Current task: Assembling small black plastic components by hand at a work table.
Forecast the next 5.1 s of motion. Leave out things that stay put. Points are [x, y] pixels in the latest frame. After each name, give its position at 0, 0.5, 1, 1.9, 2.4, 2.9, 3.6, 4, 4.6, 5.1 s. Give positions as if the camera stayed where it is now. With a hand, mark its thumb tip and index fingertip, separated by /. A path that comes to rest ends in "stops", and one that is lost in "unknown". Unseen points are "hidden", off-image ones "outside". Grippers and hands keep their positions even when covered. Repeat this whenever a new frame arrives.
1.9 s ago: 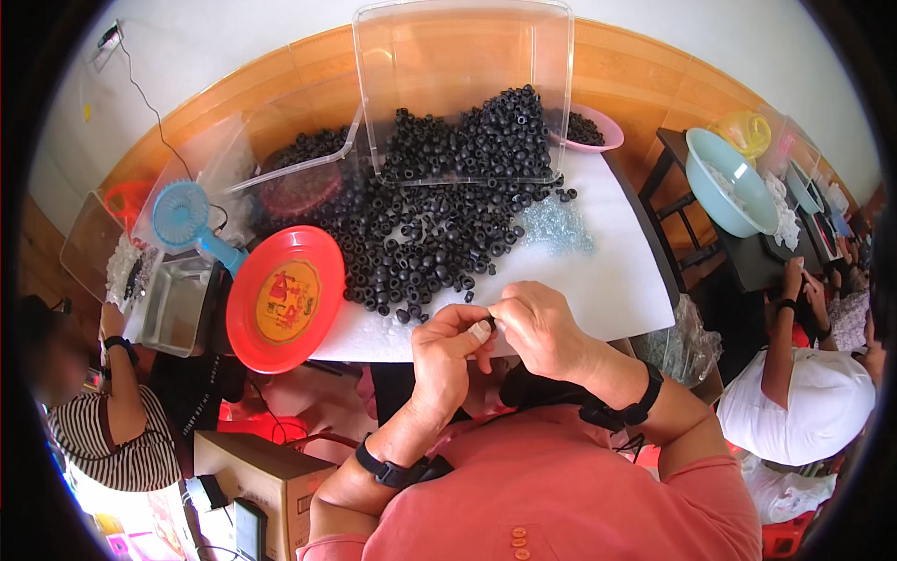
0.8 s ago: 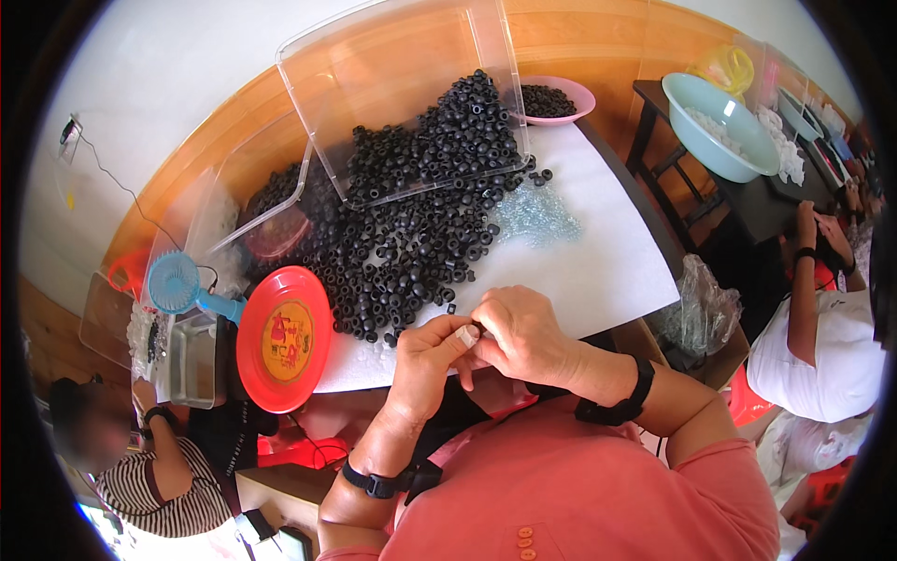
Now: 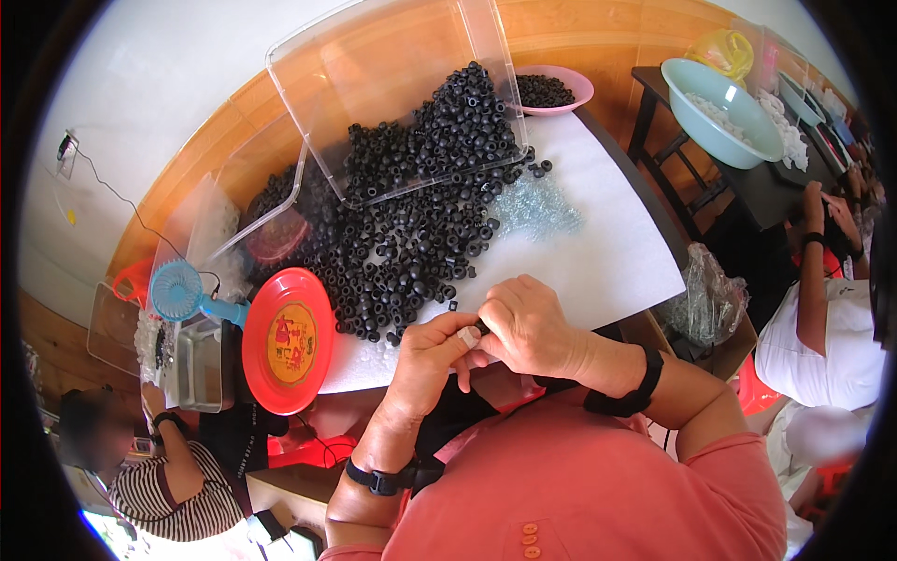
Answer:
black round plastic shell: [482, 327] [483, 329] [482, 335] [485, 325] [487, 320] [489, 321] [477, 319] [466, 317] [457, 322] [451, 316]
left hand: [472, 326]/[485, 325] [476, 331]/[488, 331] [476, 334]/[487, 333] [465, 348]/[473, 324] [472, 342]/[473, 323] [438, 332]/[439, 314] [475, 329]/[472, 319] [463, 331]/[463, 318] [451, 329]/[451, 319] [454, 321]/[447, 307]
right hand: [478, 334]/[494, 323] [476, 336]/[496, 325] [474, 348]/[491, 330] [486, 324]/[489, 315] [491, 327]/[488, 305] [503, 320]/[506, 303] [503, 308]/[505, 299] [497, 314]/[503, 306] [496, 307]/[502, 300] [503, 303]/[504, 295]

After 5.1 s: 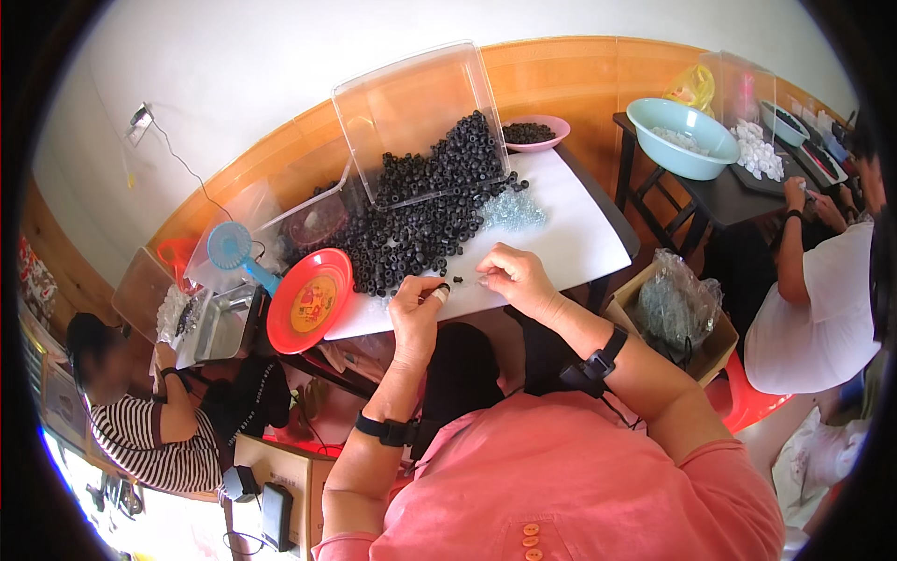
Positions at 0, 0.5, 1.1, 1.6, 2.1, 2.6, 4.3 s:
black round plastic shell: [443, 288] [453, 288] [456, 290] [458, 293] [449, 290] [447, 289] [465, 289]
left hand: [445, 292]/[441, 282] [448, 290]/[450, 280] [452, 294]/[453, 285] [455, 295]/[457, 284] [445, 294]/[447, 284] [443, 292]/[447, 281] [464, 290]/[467, 285]
right hand: [484, 280]/[485, 272] [463, 290]/[463, 279] [458, 288]/[457, 280] [470, 291]/[464, 277] [472, 274]/[469, 271] [479, 289]/[475, 284] [466, 281]/[467, 276]

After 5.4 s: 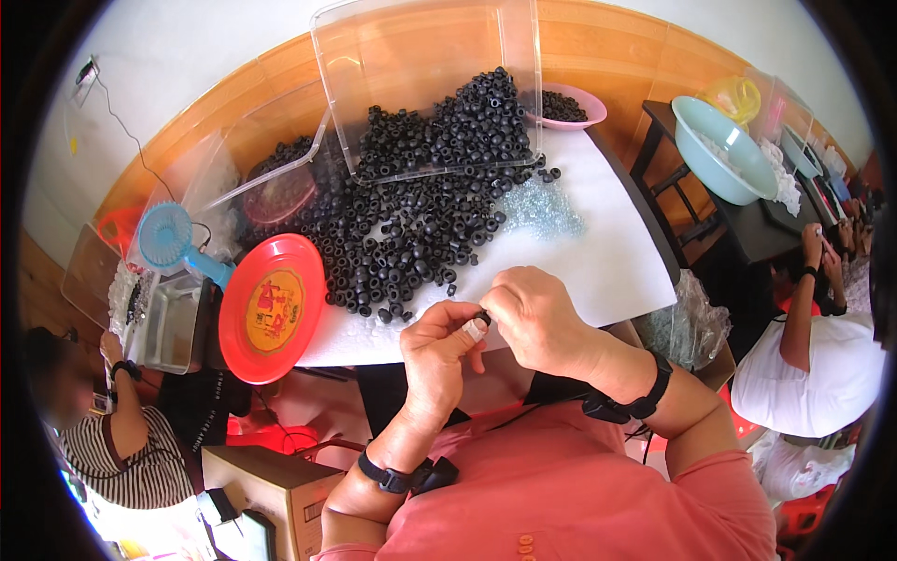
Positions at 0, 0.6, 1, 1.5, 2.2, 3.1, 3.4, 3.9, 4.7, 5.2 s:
left hand: [480, 317]/[479, 311] [465, 309]/[472, 300] [476, 311]/[484, 316] [478, 319]/[484, 325] [430, 295]/[438, 272] [455, 296]/[460, 286] [457, 296]/[460, 288] [455, 304]/[466, 290] [438, 311]/[448, 293] [450, 293]/[451, 284]
right hand: [493, 316]/[498, 309] [479, 316]/[487, 306] [483, 323]/[493, 306] [477, 331]/[489, 313] [536, 284]/[547, 284] [540, 280]/[550, 277] [568, 225]/[566, 217] [536, 239]/[537, 229] [534, 281]/[531, 276] [533, 285]/[530, 279]

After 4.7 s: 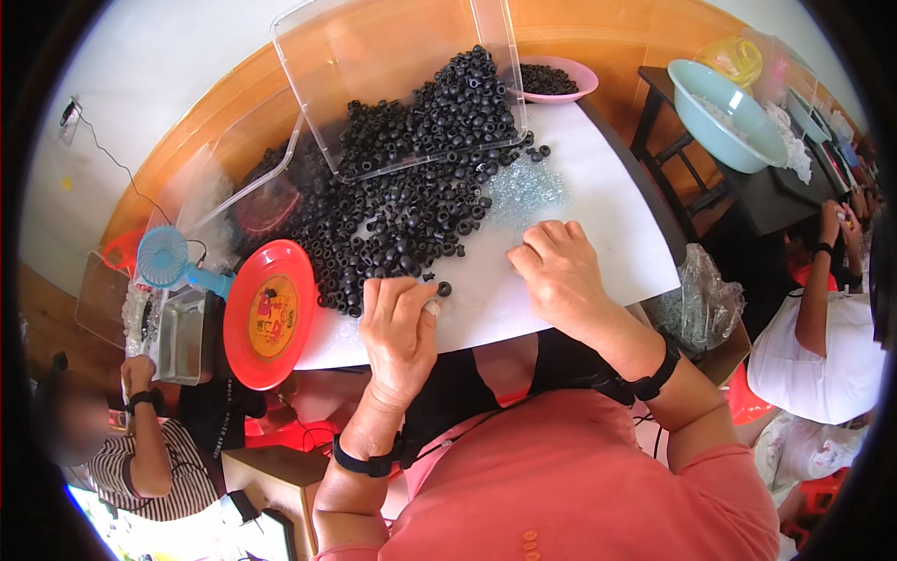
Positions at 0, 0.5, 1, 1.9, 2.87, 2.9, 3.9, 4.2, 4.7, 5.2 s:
black round plastic shell: [444, 289] [450, 296] [456, 303] [470, 295] [483, 316] [483, 316] [431, 323] [429, 322] [434, 311] [455, 294]
left hand: [428, 307]/[435, 288] [441, 287]/[439, 277] [439, 301]/[445, 285] [468, 309]/[467, 291] [481, 320]/[482, 309] [479, 320]/[481, 309] [430, 332]/[431, 318] [428, 328]/[430, 315] [434, 319]/[435, 305] [451, 300]/[453, 283]
right hand: [528, 268]/[524, 263] [527, 272]/[523, 266] [526, 270]/[524, 265] [511, 278]/[518, 274] [485, 309]/[487, 300] [485, 310]/[486, 301] [464, 276]/[457, 274] [458, 291]/[455, 285] [485, 281]/[483, 277] [494, 277]/[494, 275]

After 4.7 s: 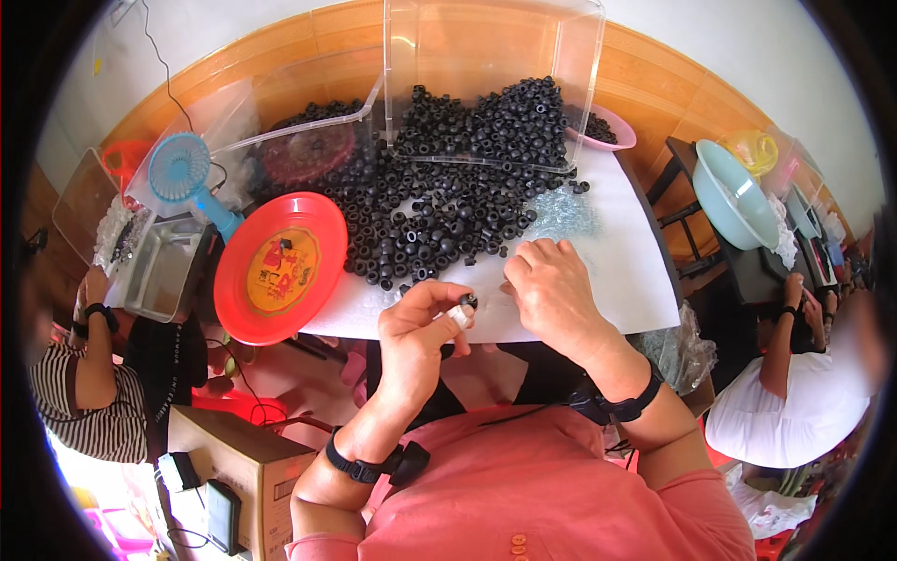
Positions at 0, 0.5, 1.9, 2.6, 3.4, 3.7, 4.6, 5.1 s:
black round plastic shell: [468, 302] [488, 290] [487, 298] [491, 303] [494, 308] [493, 307] [490, 305] [503, 307]
left hand: [466, 308]/[468, 296] [485, 294]/[488, 280] [484, 301]/[485, 292] [488, 306]/[489, 297] [491, 310]/[493, 301] [492, 312]/[494, 302] [486, 298]/[490, 292] [495, 301]/[502, 307]
right hand: [514, 286]/[514, 281] [521, 284]/[523, 282] [502, 292]/[508, 290] [504, 294]/[514, 291] [503, 310]/[516, 304] [503, 303]/[516, 298] [494, 317]/[505, 306] [499, 313]/[519, 302]

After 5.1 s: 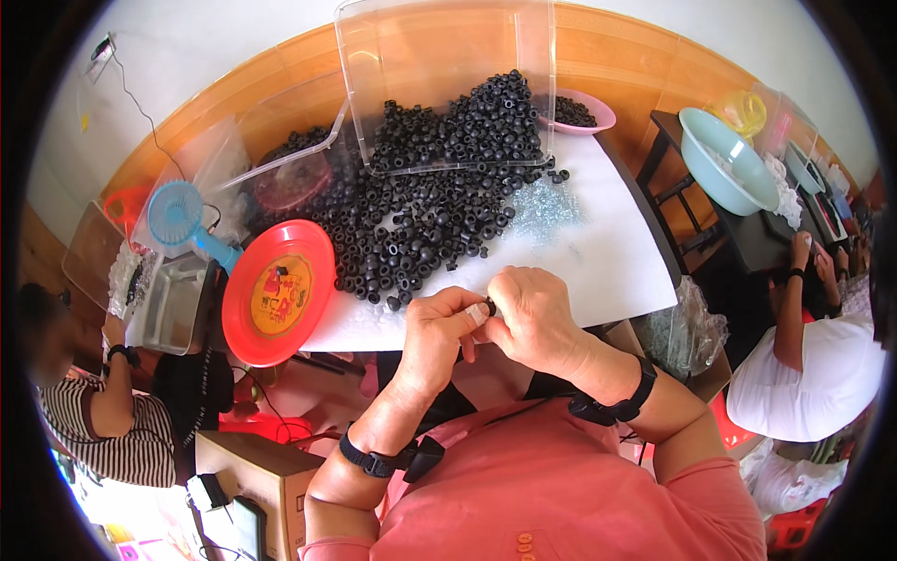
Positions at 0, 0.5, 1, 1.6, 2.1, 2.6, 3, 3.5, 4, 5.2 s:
black round plastic shell: [489, 307] hidden hidden hidden [286, 275] stops
black round plastic shell: hidden hidden hidden hidden hidden [482, 279] [480, 282] [488, 307] [476, 317] [448, 312]
small black plastic plug: [484, 252] [484, 252] [484, 252] [484, 252] [484, 252] [484, 252] [484, 252] [484, 252] [484, 252] [482, 286]
left hand: [481, 303]/[490, 307] [479, 305]/[484, 313] [476, 308]/[484, 314] [372, 296]/[378, 293] [448, 281]/[457, 261] [472, 287]/[477, 277] [478, 286]/[475, 279] [477, 304]/[488, 293] [468, 305]/[483, 302] [441, 314]/[454, 296]
right hand: [486, 314]/[502, 301] [472, 322]/[490, 303] [470, 324]/[491, 309] [513, 281]/[518, 269] [541, 258]/[538, 251] [552, 283]/[547, 272] [536, 278]/[534, 271] [498, 292]/[501, 288] [482, 320]/[489, 312] [496, 289]/[490, 284]

